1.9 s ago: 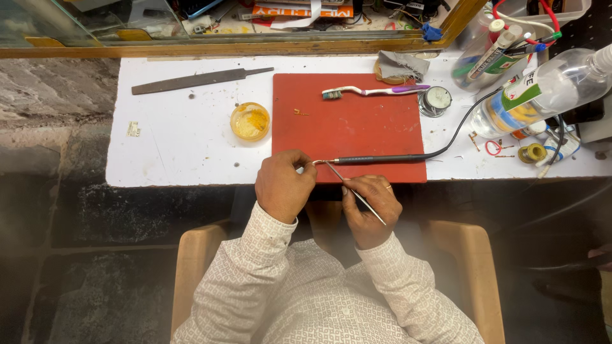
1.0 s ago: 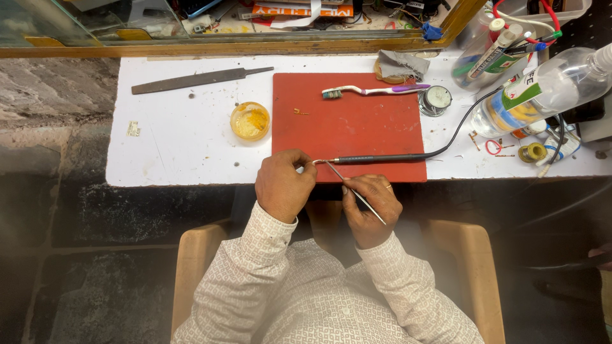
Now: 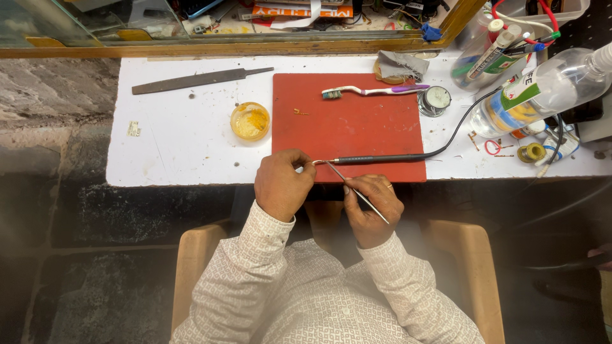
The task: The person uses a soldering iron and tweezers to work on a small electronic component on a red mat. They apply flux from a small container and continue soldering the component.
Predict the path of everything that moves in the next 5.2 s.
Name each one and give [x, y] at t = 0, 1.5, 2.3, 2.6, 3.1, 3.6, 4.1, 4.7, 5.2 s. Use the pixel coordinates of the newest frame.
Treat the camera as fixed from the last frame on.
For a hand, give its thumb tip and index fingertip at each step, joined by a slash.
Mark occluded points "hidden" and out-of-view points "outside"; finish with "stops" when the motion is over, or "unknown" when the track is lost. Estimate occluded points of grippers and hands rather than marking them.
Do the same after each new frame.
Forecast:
straight metal tweezers: [359, 193] [358, 192] [357, 192] [357, 192] [357, 192] [360, 189] [358, 190] [373, 181] [372, 163]
right hand: [348, 185]/[348, 180] [348, 185]/[349, 179] [346, 184]/[347, 179] [347, 184]/[348, 179] [346, 184]/[346, 179] [348, 181]/[349, 175] [347, 182]/[346, 177] [362, 174]/[363, 166] [359, 161]/[356, 155]

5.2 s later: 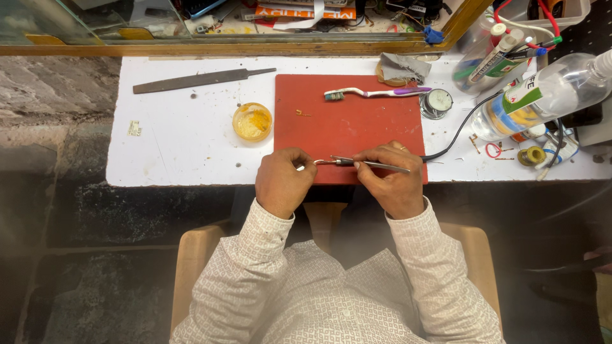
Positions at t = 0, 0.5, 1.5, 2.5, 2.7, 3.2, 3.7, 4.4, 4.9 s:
straight metal tweezers: [373, 164] [372, 162] [374, 148] [326, 150] [326, 143] [340, 136] [351, 116] [346, 119] [346, 118]
curved-tip tweezers: [307, 166] [307, 166] [302, 161] [269, 158] [270, 159] [281, 156] [307, 140] [311, 142] [309, 133]
tiny electronic component: [333, 158] [333, 158] [333, 158] hidden hidden hidden [334, 137] [330, 139] [327, 140]
left hand: [311, 162]/[308, 162] [310, 161]/[308, 161] [311, 156]/[307, 154] [279, 150]/[278, 147] [280, 151]/[278, 148] [291, 151]/[290, 150] [326, 143]/[323, 136] [325, 142]/[327, 137] [322, 138]/[325, 143]
right hand: [360, 162]/[358, 157] [360, 161]/[356, 157] [363, 155]/[359, 148] [337, 152]/[335, 148] [336, 144]/[337, 140] [340, 145]/[342, 132] [345, 131]/[359, 115] [343, 134]/[354, 116] [338, 136]/[351, 112]

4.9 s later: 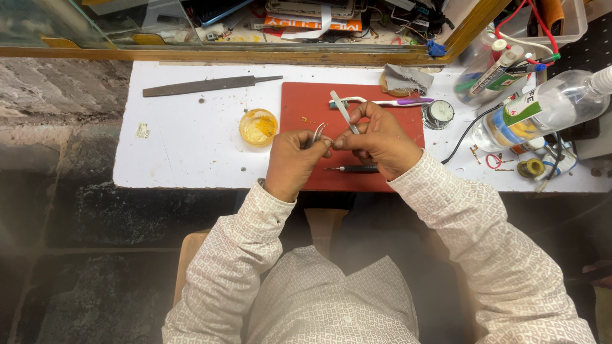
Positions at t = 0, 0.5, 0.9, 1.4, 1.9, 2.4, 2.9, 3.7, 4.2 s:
straight metal tweezers: [351, 123] [352, 123] [351, 125] [349, 127] [347, 129] [357, 133] [365, 127] [377, 133] [378, 134]
curved-tip tweezers: [315, 138] [315, 139] [316, 139] [316, 140] [315, 141] [313, 140] [316, 151] [320, 161] [320, 162]
tiny electronic component: [333, 144] [334, 145] [335, 146] [335, 150] [333, 153] [329, 154] [339, 149] [347, 147] [346, 148]
left hand: [327, 142]/[330, 147] [328, 143]/[331, 148] [329, 143]/[329, 154] [329, 148]/[328, 158] [327, 150]/[326, 157] [322, 147]/[324, 157] [316, 141]/[333, 154] [335, 157]/[337, 151] [334, 155]/[336, 151]
right hand: [343, 141]/[356, 118] [344, 142]/[356, 119] [344, 142]/[356, 117] [343, 146]/[353, 119] [343, 149]/[351, 121] [336, 159]/[349, 114] [346, 146]/[356, 117] [358, 144]/[367, 122] [356, 145]/[367, 122]

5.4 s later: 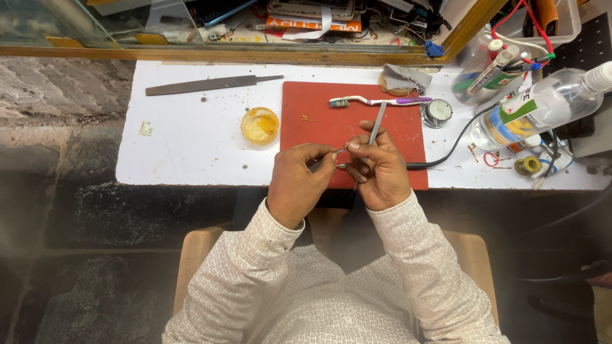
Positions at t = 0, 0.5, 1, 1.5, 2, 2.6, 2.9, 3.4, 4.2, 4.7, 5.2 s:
straight metal tweezers: [374, 136] [373, 136] [369, 137] [381, 144] [384, 182] [378, 189] [421, 187] [393, 193] [374, 189] stops
tiny electronic component: [345, 148] [344, 147] [343, 147] [336, 160] [332, 167] stops
left hand: [331, 155]/[336, 153] [331, 154]/[334, 152] [330, 153]/[332, 151] [321, 160]/[321, 159] [318, 168]/[313, 170] stops
right hand: [356, 147]/[364, 124] [354, 146]/[363, 125] [353, 147]/[361, 126] [385, 146]/[375, 133] [384, 187]/[379, 175] [374, 193]/[378, 178] [418, 181]/[395, 186] [371, 187]/[374, 178] [355, 181]/[356, 174] [352, 180]/[353, 172] [352, 179]/[352, 171]

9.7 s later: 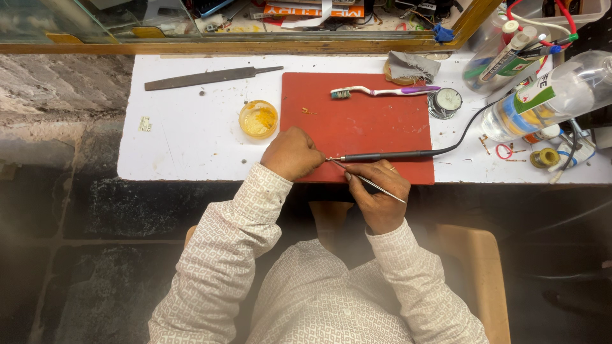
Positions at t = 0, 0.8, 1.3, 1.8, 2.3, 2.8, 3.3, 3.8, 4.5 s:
straight metal tweezers: [368, 181] [373, 137] [269, 96] [394, 145] [376, 177] stops
left hand: [318, 158]/[309, 162] [319, 158]/[309, 162] [330, 156]/[311, 154] [320, 156]/[313, 158] stops
right hand: [350, 172]/[349, 164] [352, 137]/[350, 127] [265, 100]/[261, 95] [379, 147]/[383, 136] [366, 176]/[366, 168] stops

